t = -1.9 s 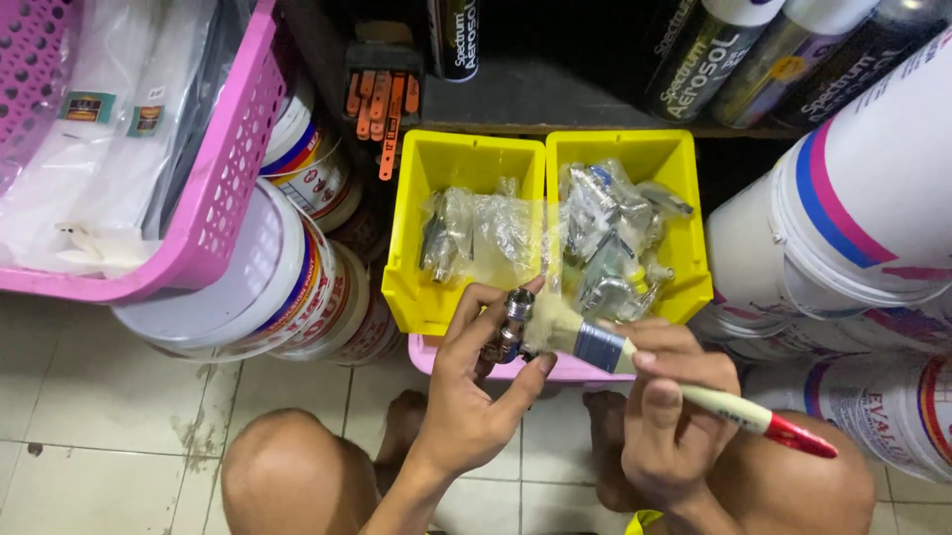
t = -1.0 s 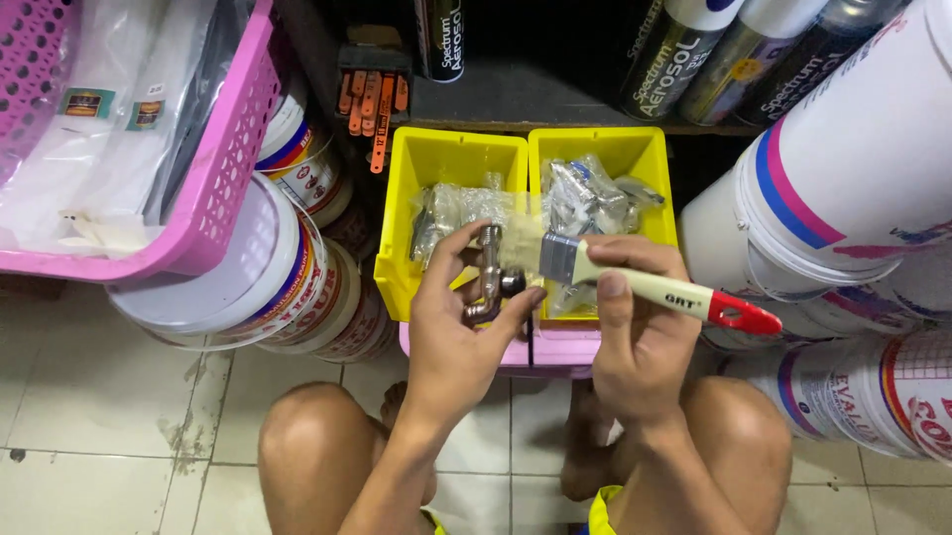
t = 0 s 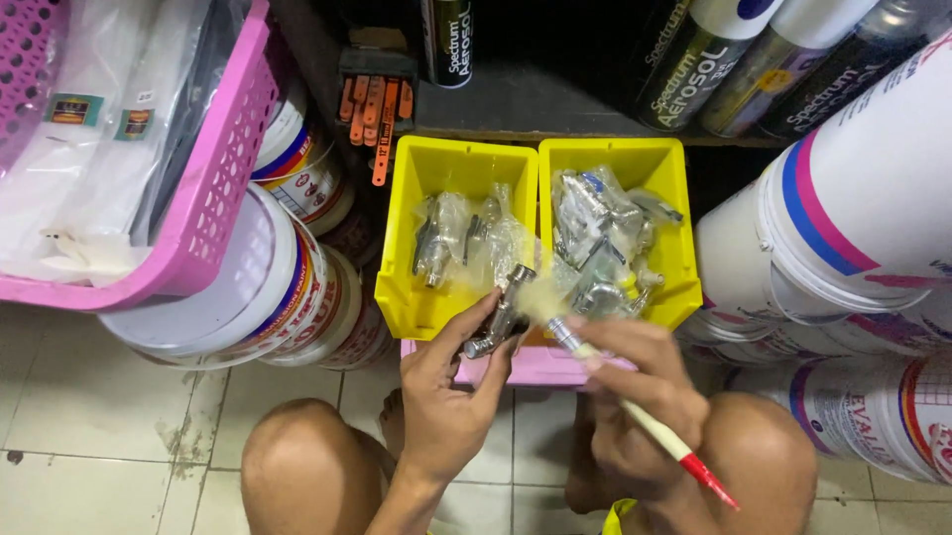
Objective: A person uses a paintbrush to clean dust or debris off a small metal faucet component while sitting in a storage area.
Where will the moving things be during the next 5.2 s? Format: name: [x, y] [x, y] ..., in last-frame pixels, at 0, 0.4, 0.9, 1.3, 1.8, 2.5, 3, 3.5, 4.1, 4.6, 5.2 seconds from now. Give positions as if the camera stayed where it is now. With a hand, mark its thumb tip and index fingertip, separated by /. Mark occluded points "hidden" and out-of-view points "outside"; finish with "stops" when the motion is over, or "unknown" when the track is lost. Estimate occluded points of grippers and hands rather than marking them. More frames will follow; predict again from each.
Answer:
paintbrush with cream and red handle: [617, 389] [585, 424] [605, 412] [615, 411] [620, 401] [620, 381] [613, 388] [604, 389] [628, 381] [625, 363] [615, 369]
empty clear plastic bag: [515, 265] [527, 268] [529, 266] [527, 268] [530, 268] [530, 275] [517, 266] [525, 270] stops
left hand: [507, 352]/[495, 293] [500, 356]/[498, 293] [497, 362]/[509, 319] [513, 359]/[505, 319] [492, 336]/[481, 313] [499, 343]/[487, 316] [501, 335]/[490, 294] [491, 337]/[484, 301] [499, 345]/[488, 307] [500, 342]/[492, 302] [495, 337]/[497, 300]
right hand: [577, 385]/[578, 380] [569, 406]/[564, 401] [579, 397]/[585, 389] [590, 402]/[595, 392] [590, 391]/[594, 384] [588, 379]/[592, 365] [586, 383]/[585, 367] [581, 391]/[574, 375] [615, 387]/[600, 368] [625, 378]/[612, 362] [612, 382]/[600, 365]

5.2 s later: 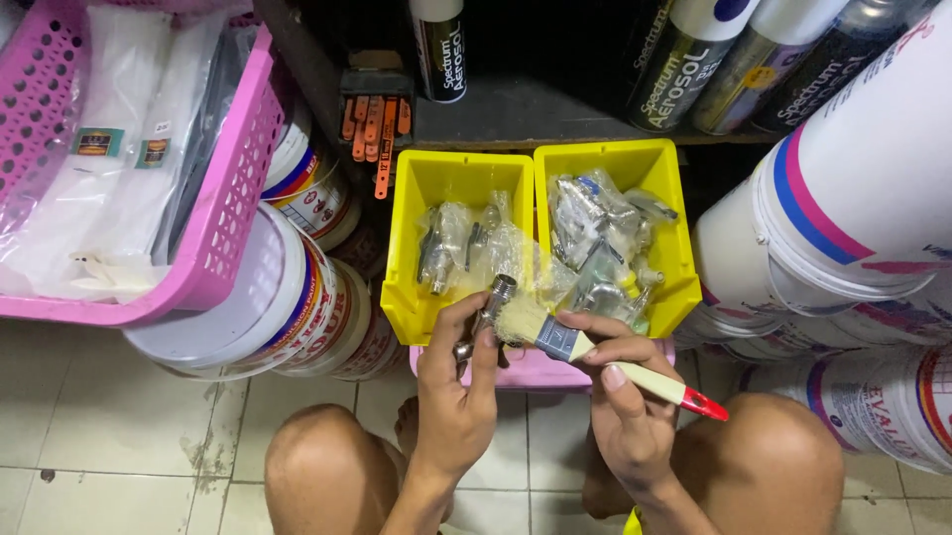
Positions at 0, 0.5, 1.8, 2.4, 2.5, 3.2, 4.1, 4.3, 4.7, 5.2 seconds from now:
paintbrush with cream and red handle: [607, 364] [621, 361] [642, 360] [629, 378] [635, 389] [640, 386] [655, 397] [672, 315] [623, 348] [648, 267]
chrome faucet with black lever: [489, 314] [501, 318] [512, 321] [496, 327] [498, 322] [499, 333] [512, 316] [503, 230] [496, 244] [514, 226]
empty clear plastic bag: [521, 267] [528, 270] [520, 265] [518, 267] [528, 265] [519, 269] [510, 263] [526, 300] [505, 328] [506, 329]
left hand: [491, 336]/[493, 301] [505, 350]/[496, 303] [517, 354]/[484, 292] [515, 355]/[496, 298] [510, 363]/[498, 296] [516, 366]/[508, 315] [521, 357]/[523, 291] [521, 274]/[511, 214] [518, 269]/[511, 224] [517, 233]/[514, 202]
right hand: [605, 376]/[592, 360] [617, 378]/[604, 363] [636, 375]/[625, 362] [620, 390]/[606, 372] [626, 397]/[609, 381] [627, 400]/[612, 380] [647, 406]/[633, 388] [649, 329]/[637, 301] [610, 337]/[600, 318] [646, 264]/[619, 257]

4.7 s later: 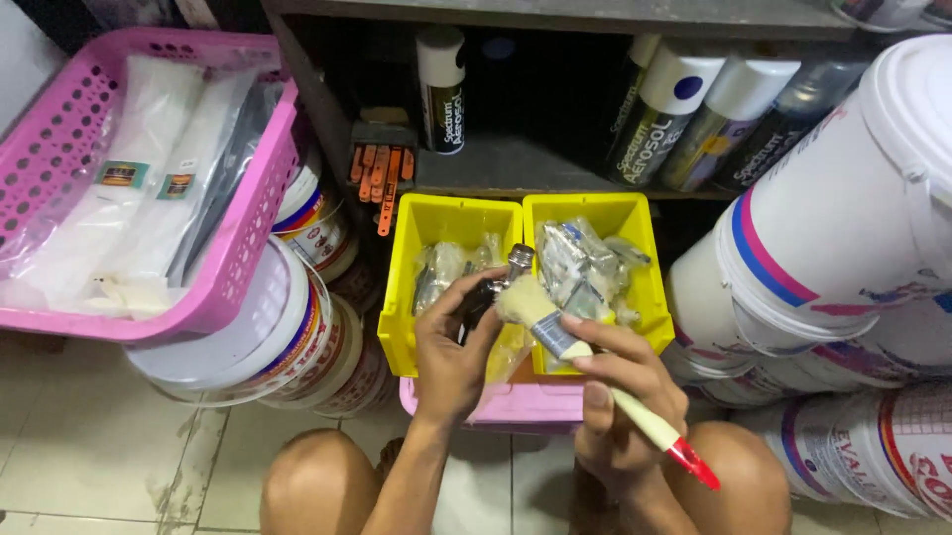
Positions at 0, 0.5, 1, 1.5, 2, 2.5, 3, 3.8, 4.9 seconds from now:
paintbrush with cream and red handle: [602, 379] [623, 311] [608, 344] [596, 373] [606, 344] [590, 354] [595, 362] [591, 369] [590, 377]
chrome faucet with black lever: [495, 287] [511, 272] [501, 288] [493, 299] [497, 294] [495, 291] [504, 295] [512, 294] [516, 291]
left hand: [514, 309]/[509, 271] [513, 278]/[512, 252] [510, 305]/[510, 273] [504, 316]/[506, 284] [493, 309]/[500, 277] [490, 305]/[502, 277] [489, 304]/[509, 276] [498, 308]/[517, 280] [497, 309]/[516, 282]
right hand: [591, 369]/[583, 353] [622, 308]/[599, 302] [589, 341]/[580, 327] [581, 367]/[574, 351] [591, 347]/[581, 333] [574, 351]/[567, 336] [579, 374]/[567, 359] [579, 389]/[565, 375] [582, 394]/[565, 389]

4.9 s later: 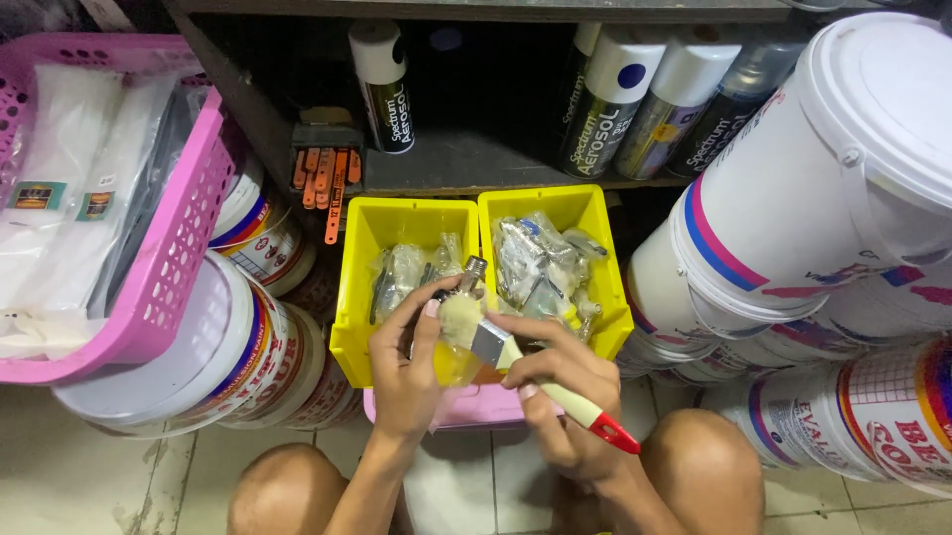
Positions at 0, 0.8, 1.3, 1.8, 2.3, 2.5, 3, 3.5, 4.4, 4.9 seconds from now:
paintbrush with cream and red handle: [535, 376] [560, 349] [544, 364] [551, 355] [534, 373] [541, 368] [542, 365] [560, 356] [552, 372] [600, 352]
chrome faucet with black lever: [458, 291] [460, 299] [448, 293] [450, 301] [443, 294] [448, 296] [450, 296] [455, 302] [483, 312] [460, 309]
left hand: [438, 313]/[459, 282] [437, 312]/[457, 281] [429, 309]/[447, 279] [431, 312]/[451, 284] [434, 312]/[447, 278] [440, 316]/[451, 281] [441, 317]/[452, 279] [447, 319]/[457, 282] [459, 327]/[483, 298] [444, 317]/[463, 285]
right hand: [527, 395]/[511, 390] [547, 379]/[528, 369] [533, 375]/[519, 379] [533, 376]/[519, 373] [519, 393]/[502, 391] [524, 380]/[512, 373] [531, 375]/[519, 370] [542, 376]/[527, 363] [534, 387]/[521, 381] [598, 367]/[589, 346]

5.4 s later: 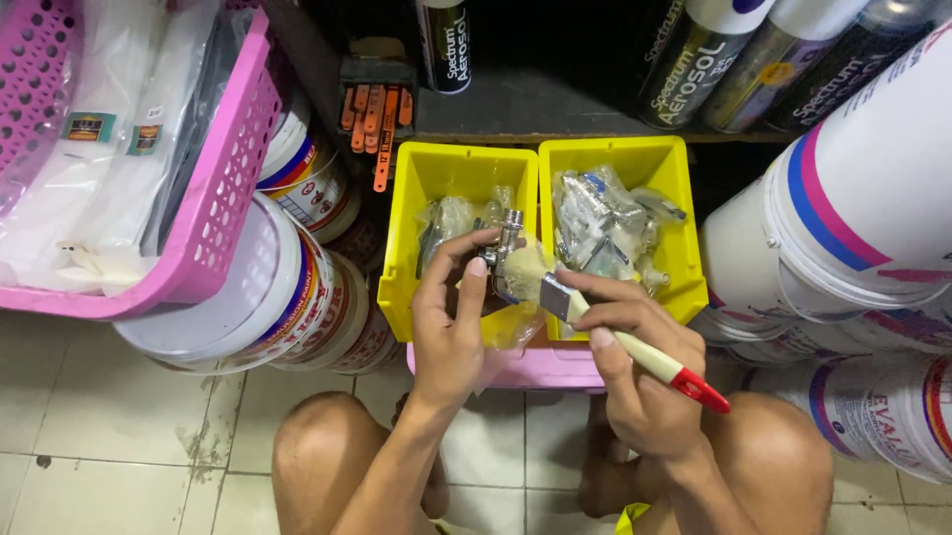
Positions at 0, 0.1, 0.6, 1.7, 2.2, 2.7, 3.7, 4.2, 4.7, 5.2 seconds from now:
paintbrush with cream and red handle: [610, 330] [611, 328] [536, 369] [596, 325] [594, 344] [580, 340] [585, 334] [608, 340] [619, 355] [618, 369]
chrome faucet with black lever: [501, 254] [500, 251] [468, 238] [489, 241] [486, 249] [479, 251] [490, 272] [503, 276] [511, 282] [506, 283]
empty clear plastic bag: [507, 330] [507, 328] [518, 275] [497, 331] [495, 334] [495, 332] [496, 344] [524, 319] [542, 288] [539, 275]
left hand: [483, 266]/[499, 235] [483, 267]/[497, 234] [463, 268]/[462, 225] [472, 270]/[477, 232] [469, 271]/[477, 238] [455, 265]/[465, 235] [478, 279]/[509, 249] [488, 285]/[527, 252] [502, 299]/[543, 259] [499, 301]/[541, 267]
right hand: [596, 336]/[580, 331] [592, 338]/[575, 333] [517, 387]/[498, 375] [584, 348]/[567, 282] [582, 364]/[553, 302] [564, 357]/[537, 301] [558, 349]/[534, 320] [575, 353]/[554, 331] [579, 344]/[557, 335] [588, 351]/[573, 335]

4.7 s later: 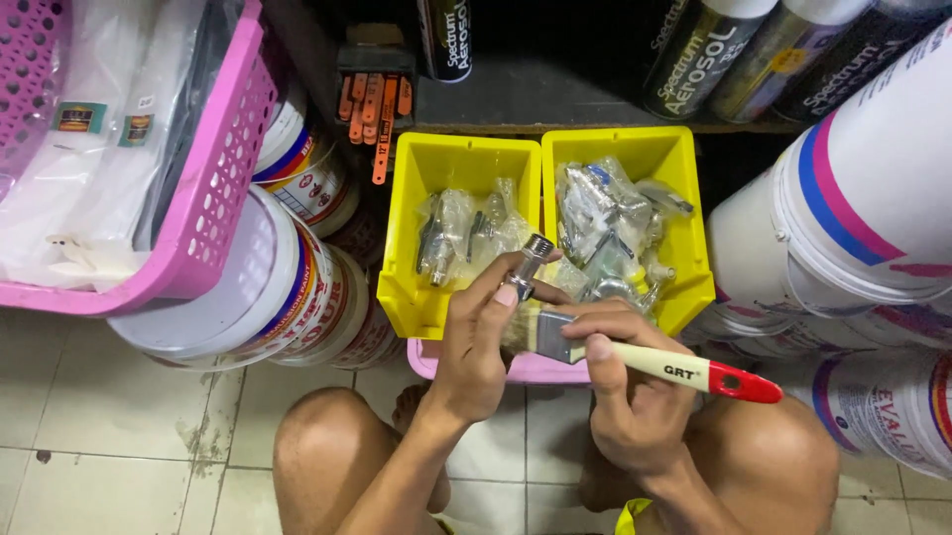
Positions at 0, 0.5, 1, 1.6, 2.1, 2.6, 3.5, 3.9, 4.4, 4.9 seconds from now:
paintbrush with cream and red handle: [632, 355] [631, 370] [602, 382] [571, 393] [639, 339] [645, 358] [666, 362] [607, 384] [663, 359] [616, 386]
chrome faucet with black lever: [521, 278] [515, 279] [493, 275] [471, 269] [497, 282] [511, 287] [527, 298] [514, 290] [528, 305] [541, 291]
empty clear plastic bag: [553, 285] [550, 272] [544, 278] [539, 264] [530, 262] [542, 274] [519, 268] [528, 266] [520, 260] [517, 253]
left hand: [511, 296]/[554, 254] [508, 298]/[551, 262] [485, 294]/[535, 248] [461, 278]/[514, 239] [457, 285]/[520, 260] [475, 300]/[544, 297] [538, 358]/[520, 269] [560, 377]/[504, 278] [511, 331]/[522, 273] [503, 302]/[512, 262]
right hand: [591, 343]/[568, 333] [600, 351]/[585, 333] [567, 364]/[548, 353] [543, 381]/[524, 368] [603, 335]/[590, 324] [606, 353]/[591, 345] [614, 350]/[600, 337] [568, 368]/[560, 363] [604, 350]/[590, 347] [574, 363]/[563, 359]

